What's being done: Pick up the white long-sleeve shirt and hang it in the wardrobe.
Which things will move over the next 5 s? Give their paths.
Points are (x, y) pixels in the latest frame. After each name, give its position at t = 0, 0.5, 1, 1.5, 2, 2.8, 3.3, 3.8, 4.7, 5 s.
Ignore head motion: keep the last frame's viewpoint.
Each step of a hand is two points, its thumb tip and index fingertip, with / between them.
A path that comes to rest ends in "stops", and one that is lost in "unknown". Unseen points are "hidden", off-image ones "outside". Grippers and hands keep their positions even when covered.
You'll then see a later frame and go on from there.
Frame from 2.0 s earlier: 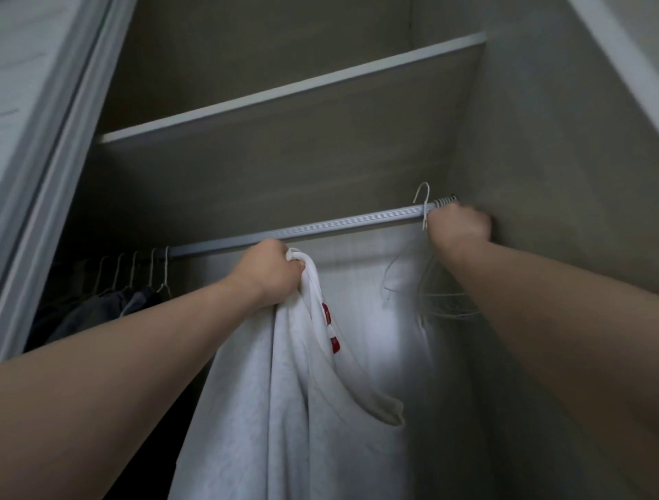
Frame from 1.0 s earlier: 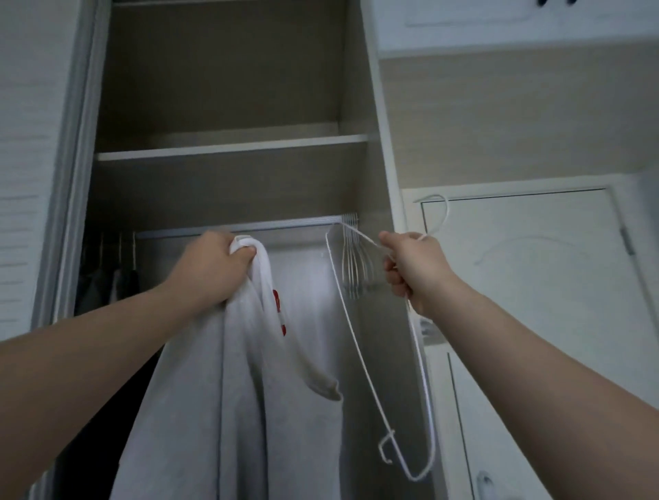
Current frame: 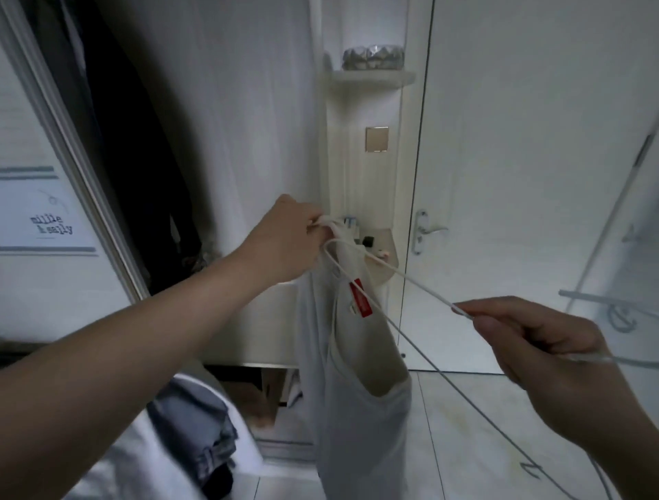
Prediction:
white long-sleeve shirt: (355, 397) (419, 474) (389, 491) outside (419, 490) outside outside outside outside outside
white wire hanger: (494, 361) (610, 482) outside (435, 459) (498, 424) (383, 400) (338, 419) (300, 416) (379, 446) (415, 433)
left hand: (325, 223)/(316, 243) (403, 305)/(402, 311) (411, 314)/(403, 325) (413, 368)/(418, 377) (417, 390)/(401, 390) (358, 409)/(350, 422) (315, 437)/(314, 430) (274, 435)/(281, 444) (356, 471)/(356, 476) (310, 468)/(305, 483)
right hand: (479, 322)/(457, 306) (646, 440)/(566, 396) (528, 467)/(516, 458) (387, 428)/(374, 430) (451, 395)/(447, 415) (381, 458)/(375, 431) outside outside (385, 443)/(390, 455) (405, 434)/(415, 444)

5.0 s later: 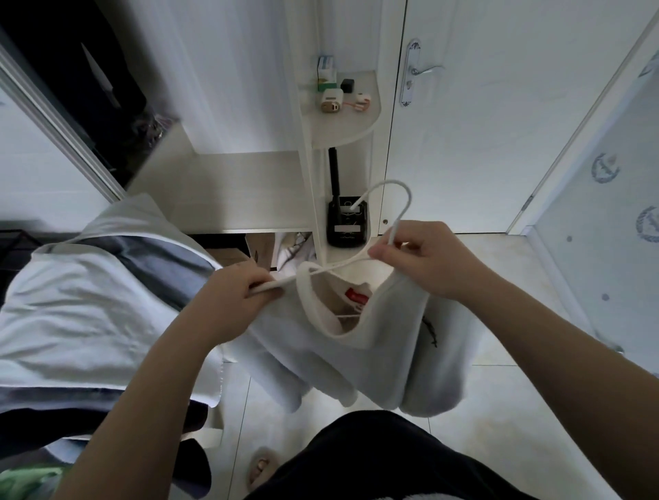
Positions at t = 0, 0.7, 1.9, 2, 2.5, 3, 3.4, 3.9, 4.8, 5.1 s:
white long-sleeve shirt: (360, 345) (339, 355) (353, 357) (348, 351) (331, 330) (319, 323) (329, 331) (326, 302) (333, 304) (338, 310)
white wire hanger: (379, 247) (424, 265) (405, 279) (408, 272) (346, 216) (356, 234) (347, 239) (324, 176) (340, 160) (363, 167)
left hand: (279, 288)/(275, 299) (262, 300)/(254, 307) (280, 273)/(289, 276) (286, 273)/(298, 272) (236, 238)/(240, 242) (235, 238)/(239, 238) (245, 253)/(250, 253) (209, 210)/(216, 215) (225, 185)/(218, 149) (214, 200)/(211, 203)
right hand: (369, 248)/(379, 258) (405, 264)/(425, 288) (389, 279)/(406, 303) (390, 270)/(402, 295) (400, 239)/(394, 247) (398, 291)/(400, 300) (399, 230)/(397, 244) (396, 191)/(389, 195) (403, 197)/(396, 213) (417, 205)/(411, 220)

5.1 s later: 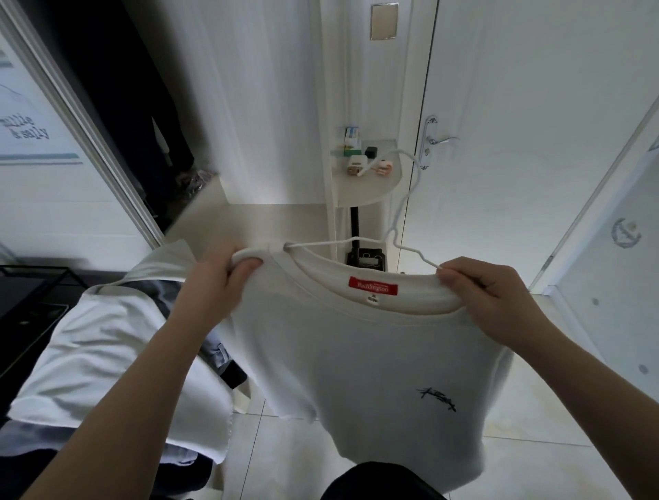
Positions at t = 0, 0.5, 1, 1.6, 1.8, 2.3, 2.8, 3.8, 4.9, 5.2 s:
white long-sleeve shirt: (366, 371) (343, 364) (344, 369) (325, 344) (331, 344) (340, 324) (350, 259) (248, 131) (199, 40) outside
white wire hanger: (392, 237) (368, 245) (335, 235) (311, 198) (319, 198) (337, 143) (317, 32) outside outside outside
left hand: (257, 259)/(253, 260) (265, 256)/(262, 268) (247, 253)/(239, 268) (223, 236)/(226, 252) (227, 235)/(228, 254) (239, 171)/(236, 191) (217, 91)/(224, 116) outside/(141, 12) outside outside
right hand: (442, 274)/(437, 288) (429, 273)/(424, 282) (455, 281)/(452, 306) (459, 262)/(471, 241) (462, 238)/(460, 230) (456, 210)/(453, 200) (490, 79)/(474, 94) outside/(316, 9) outside outside

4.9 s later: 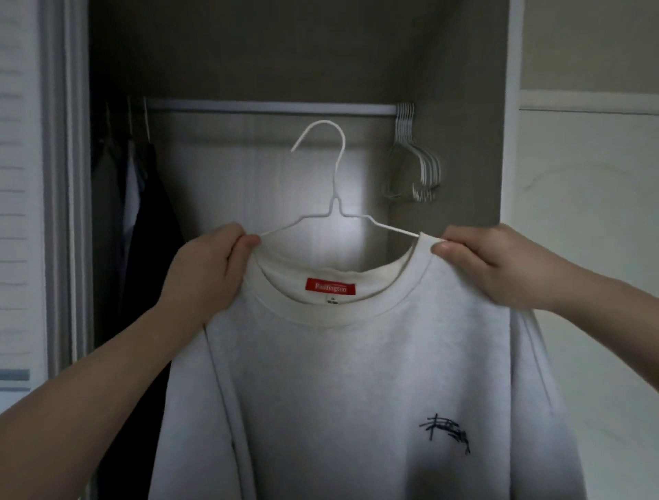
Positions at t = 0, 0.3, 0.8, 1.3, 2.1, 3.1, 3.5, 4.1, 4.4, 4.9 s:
white long-sleeve shirt: (355, 397) (372, 328) (351, 279) (311, 210) (271, 246) (186, 270) (153, 276) (174, 302) (174, 302) hidden
white wire hanger: (336, 211) (363, 150) (341, 124) (301, 117) (269, 145) (183, 145) (147, 146) (152, 141) (152, 141) hidden
left hand: (249, 234)/(239, 257) (281, 166)/(269, 191) (298, 165)/(300, 173) (349, 227)/(318, 220) (269, 227)/(268, 223) (163, 229)/(163, 221) (144, 237)/(140, 221) (122, 242)/(97, 216) outside unknown
right hand: (439, 242)/(456, 265) (445, 208)/(440, 227) (380, 154)/(372, 161) (314, 133)/(312, 132) (278, 158)/(283, 160) (186, 170)/(184, 170) (151, 178)/(146, 172) (131, 203)/(132, 167) outside unknown

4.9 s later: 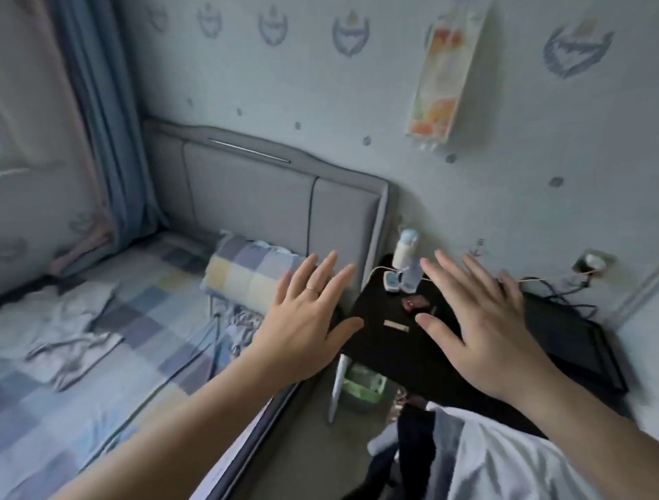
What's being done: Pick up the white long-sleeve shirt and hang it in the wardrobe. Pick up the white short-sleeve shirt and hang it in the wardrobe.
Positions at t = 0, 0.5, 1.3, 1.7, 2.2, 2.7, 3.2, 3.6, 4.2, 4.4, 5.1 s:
white short-sleeve shirt: (57, 332) (57, 332) (57, 332) (57, 332) (63, 358) (67, 376) (29, 353) (6, 309) (75, 268) (116, 275) (142, 270)
left hand: (360, 317)/(351, 263) (171, 354)/(159, 332) (90, 402)/(77, 396) (77, 384)/(63, 375) (68, 381)/(69, 379) (101, 445)/(104, 447) (60, 417)/(67, 416) (22, 328)/outside (63, 305)/(76, 309) (78, 285)/(92, 282) (161, 301)/(142, 304)
right hand: (422, 313)/(423, 265) (223, 324)/(218, 295) (114, 361)/(107, 348) (93, 372)/(87, 357) (92, 364)/(85, 362) (135, 416)/(136, 423) (95, 381)/(107, 386) (14, 292)/(32, 304) (67, 251)/(60, 258) (124, 302)/(124, 293) (136, 273)/(129, 281)

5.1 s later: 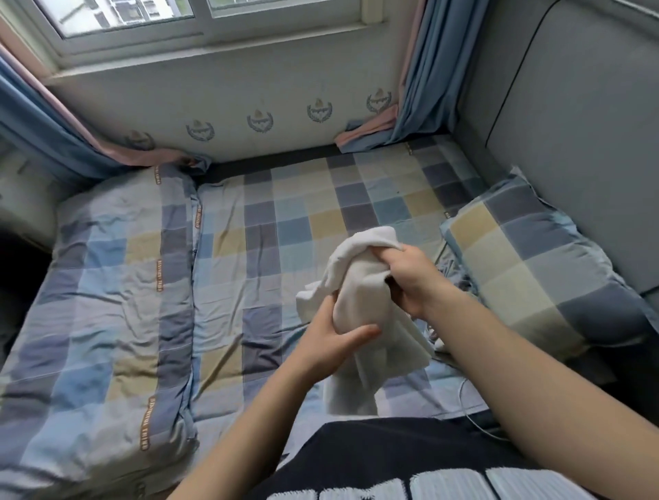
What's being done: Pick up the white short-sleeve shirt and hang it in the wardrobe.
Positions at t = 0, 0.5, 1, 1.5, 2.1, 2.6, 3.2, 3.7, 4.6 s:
white short-sleeve shirt: (366, 309) (355, 335) (360, 340) (387, 322) (351, 316) (361, 318) (368, 290) (341, 323) (388, 327)
left hand: (378, 323)/(359, 295) (323, 267)/(340, 278) (295, 250)/(301, 269) (408, 312)/(382, 284) (325, 246)/(339, 248) (320, 239)/(316, 236) (336, 269)/(353, 263) (318, 238)/(329, 240) (377, 306)/(379, 312)
right hand: (373, 249)/(362, 254) (345, 347)/(367, 300) (409, 282)/(409, 283) (376, 224)/(362, 223) (365, 328)/(363, 309) (392, 266)/(386, 279) (399, 242)/(388, 242) (372, 303)/(369, 310) (412, 296)/(392, 290)

